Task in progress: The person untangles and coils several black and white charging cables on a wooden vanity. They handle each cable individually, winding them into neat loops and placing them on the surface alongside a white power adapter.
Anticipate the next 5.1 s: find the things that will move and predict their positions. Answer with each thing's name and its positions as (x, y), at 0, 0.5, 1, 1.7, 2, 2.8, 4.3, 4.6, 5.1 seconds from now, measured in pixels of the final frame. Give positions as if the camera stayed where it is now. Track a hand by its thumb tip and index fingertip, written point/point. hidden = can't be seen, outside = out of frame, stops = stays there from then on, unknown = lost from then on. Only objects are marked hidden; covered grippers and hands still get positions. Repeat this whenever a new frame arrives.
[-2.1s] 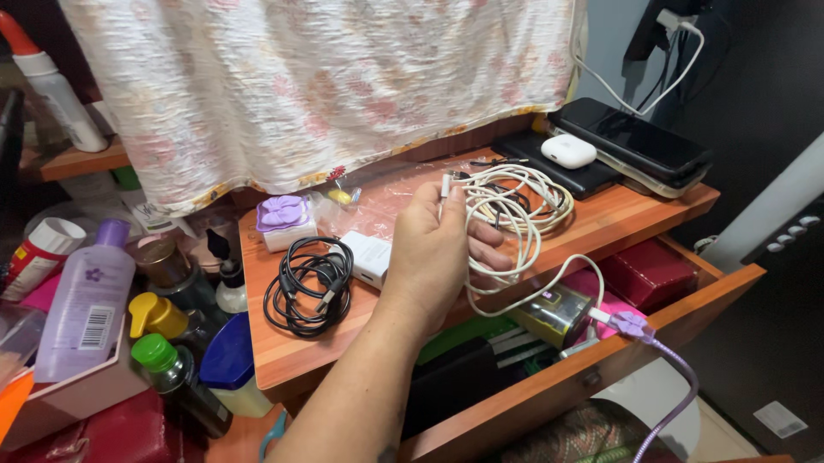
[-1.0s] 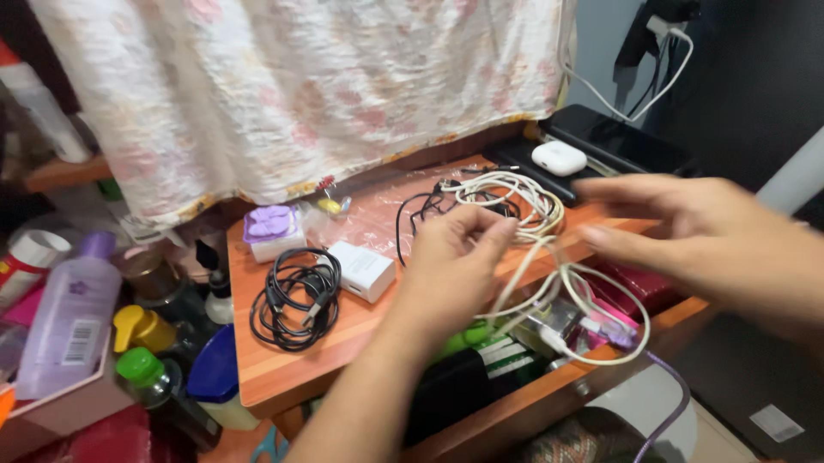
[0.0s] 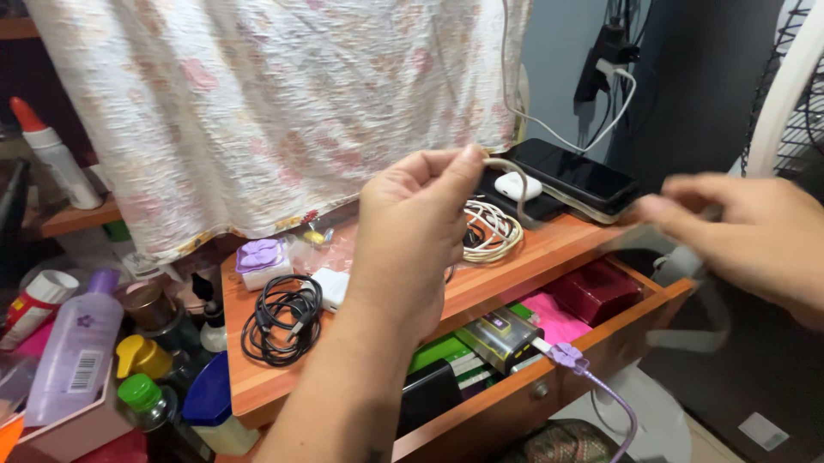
white USB charging cable: (518, 180) (501, 191) (464, 261) (434, 225) (396, 203) (390, 181) (443, 227) (368, 207) (363, 256)
left hand: (472, 147)/(484, 158) (456, 236)/(474, 284) (479, 268)/(475, 277) (272, 243)/(265, 252) (123, 238)/(98, 260) (298, 136)/(331, 120) (435, 235)/(441, 278) (277, 180)/(370, 157) (371, 202)/(392, 213)
right hand: (660, 212)/(690, 224) (531, 162)/(532, 189) (473, 256)/(477, 287) (566, 216)/(572, 225) (611, 166)/(606, 180) (434, 215)/(415, 233) (463, 189)/(459, 193) (433, 240)/(409, 248) (424, 338)/(415, 333)

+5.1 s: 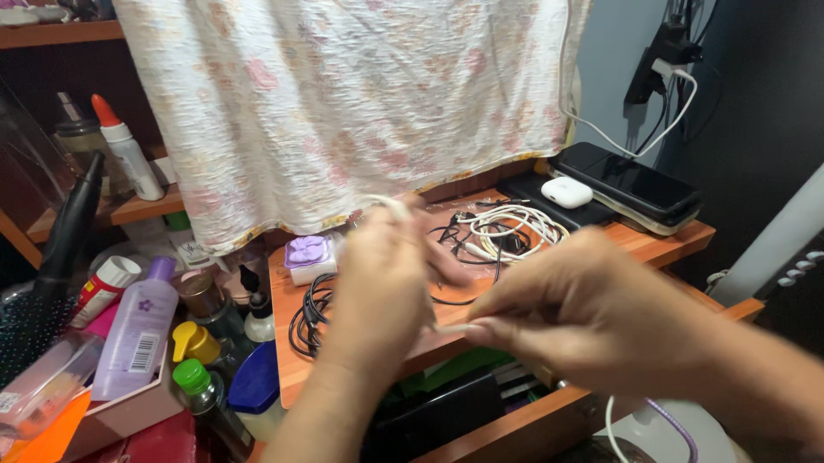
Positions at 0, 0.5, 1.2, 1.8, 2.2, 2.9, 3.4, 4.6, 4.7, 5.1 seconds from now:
white USB charging cable: (412, 257) (484, 261) (499, 310) (429, 258) (426, 273) (492, 266) (542, 317) (501, 300) (511, 301) (515, 312)
left hand: (421, 202)/(441, 214) (446, 212)/(511, 272) (430, 241)/(486, 282) (341, 200)/(386, 203) (361, 194)/(403, 184) (523, 275)/(508, 295) (544, 309)/(526, 338) (453, 254)/(474, 292) (462, 259)/(476, 305) (478, 269)/(504, 298)
right hand: (476, 345)/(466, 339) (508, 215)/(492, 217) (484, 260)/(458, 258) (498, 299)/(473, 288) (500, 331)/(495, 339) (555, 328)/(559, 319) (616, 297)/(610, 304) (516, 243)/(502, 266) (514, 237)/(500, 260) (536, 237)/(519, 257)

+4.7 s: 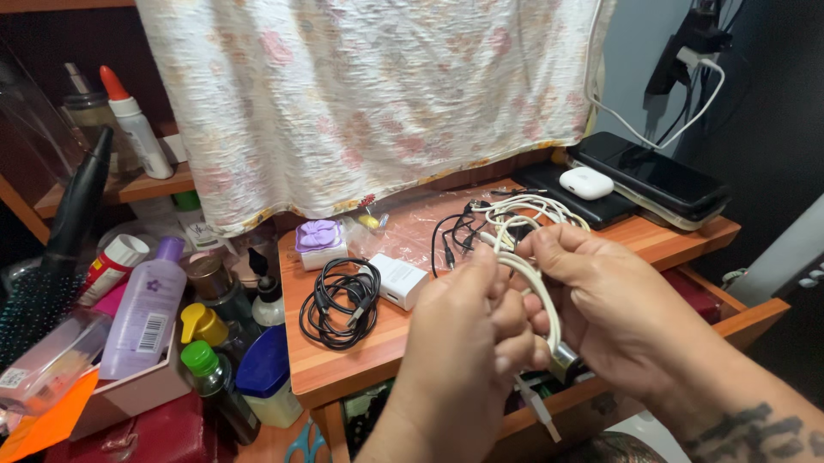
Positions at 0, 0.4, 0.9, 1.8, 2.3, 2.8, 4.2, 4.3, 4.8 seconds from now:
white USB charging cable: (528, 296) (530, 307) (521, 308) (488, 278) (426, 272) (489, 284) (551, 223) (550, 225) (508, 242)
left hand: (479, 251)/(493, 299) (494, 262)/(520, 292) (475, 257)/(498, 300) (438, 252)/(474, 283) (370, 233)/(399, 247) (457, 233)/(475, 278) (520, 286)/(535, 283) (504, 274)/(522, 273) (489, 246)/(480, 252)
right hand: (533, 229)/(516, 252) (555, 229)/(535, 249) (545, 245)/(544, 219) (501, 328)/(488, 313) (505, 339)/(494, 334) (524, 300)/(499, 322) (588, 229)/(573, 253) (581, 227)/(567, 252) (544, 251)/(533, 283)

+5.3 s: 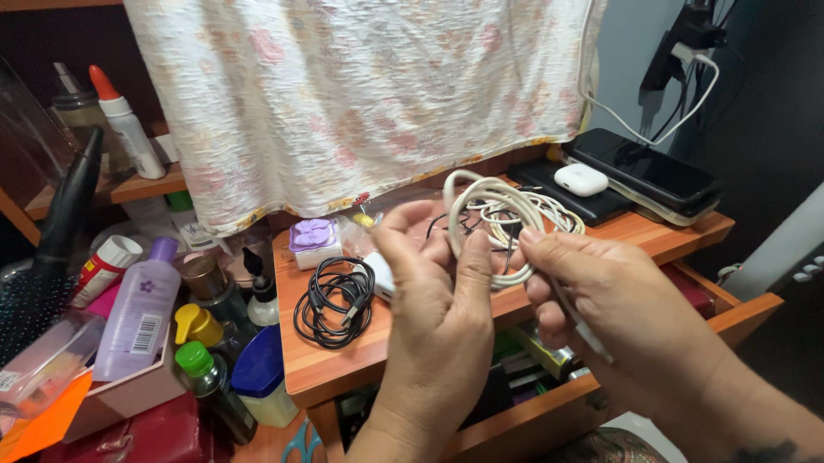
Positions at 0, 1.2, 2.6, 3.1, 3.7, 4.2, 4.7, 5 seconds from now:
white USB charging cable: (492, 229) (445, 204) (505, 279) (502, 273) (488, 274) (321, 268) (321, 276) (387, 325)
tangled bundle of white cables: (541, 219) (541, 219) (541, 219) (541, 219) (541, 219) (541, 219) (541, 219) (524, 221)
left hand: (488, 233)/(449, 209) (411, 209)/(442, 220) (461, 239)/(470, 280) (455, 239)/(478, 266) (449, 231)/(480, 259) (321, 233)/(322, 227) (387, 285)/(356, 228) (405, 285)/(367, 226)
right hand: (538, 242)/(521, 270) (570, 217)/(535, 253) (555, 223)/(529, 235) (549, 218)/(520, 206) (531, 236)/(510, 211) (396, 231)/(382, 224) (486, 192)/(491, 184) (545, 210)/(547, 217)

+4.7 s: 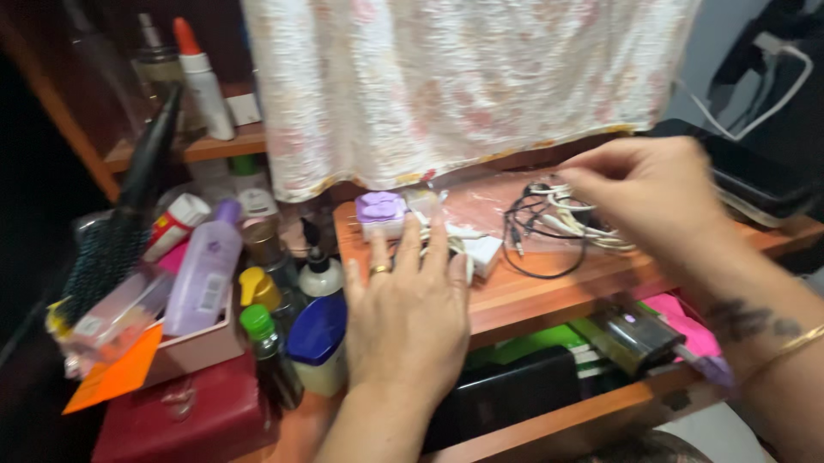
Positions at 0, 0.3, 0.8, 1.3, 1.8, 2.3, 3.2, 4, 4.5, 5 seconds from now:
white USB charging cable: (431, 242) (502, 296) stops
thin black cable: (541, 237) (541, 237) (551, 232) (536, 179) (560, 188) (666, 124) (599, 257) (628, 259) (538, 235) (601, 241)
tangled bundle of white cables: (586, 216) (600, 212) (625, 215) (623, 208) (642, 213) (635, 219) stops
left hand: (464, 263)/(433, 203) (484, 264)/(446, 202) (552, 241)/(539, 225) (540, 74)/(552, 66) (609, 117)/(638, 52) (514, 152)/(512, 157) (615, 242)/(619, 262) (640, 237)/(681, 288) (462, 175)/(568, 161) (614, 253)/(616, 268)
right hand: (569, 177)/(572, 170) (622, 203)/(621, 211) (648, 186)/(622, 185) (567, 255)/(575, 202) (569, 223)/(580, 205) outside/(797, 91) (666, 229)/(626, 216) (681, 236)/(675, 234) (636, 289)/(606, 270) (649, 322)/(642, 307)

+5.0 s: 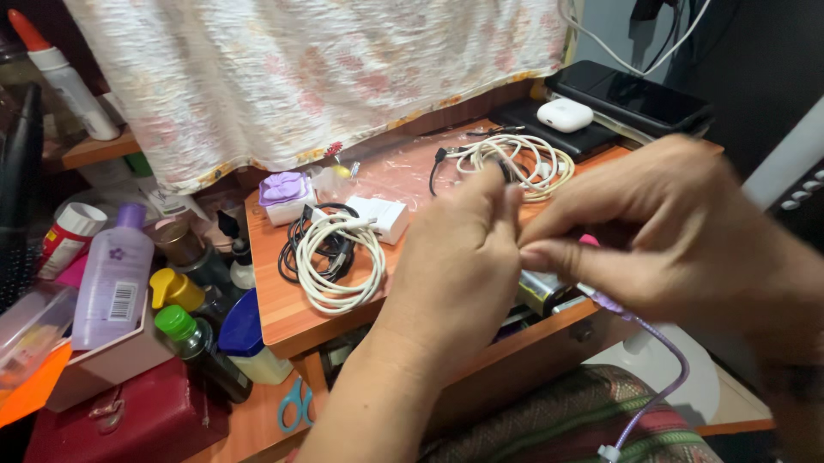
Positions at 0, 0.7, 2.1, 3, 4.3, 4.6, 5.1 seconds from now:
thin black cable: (509, 186) (542, 243) (521, 234) (480, 220) (512, 234) (496, 231) (516, 204)
left hand: (501, 197)/(509, 212) (510, 188)/(535, 232) (490, 197)/(505, 222) (436, 180)/(448, 215) (469, 179)/(480, 222) (453, 174)/(448, 218) (480, 179)/(488, 203)
right hand: (537, 260)/(532, 246) (539, 194)/(527, 207) (545, 186)/(532, 193) (514, 271)/(498, 256) (527, 214)/(499, 213) (533, 208)/(483, 214) (526, 210)/(548, 208)

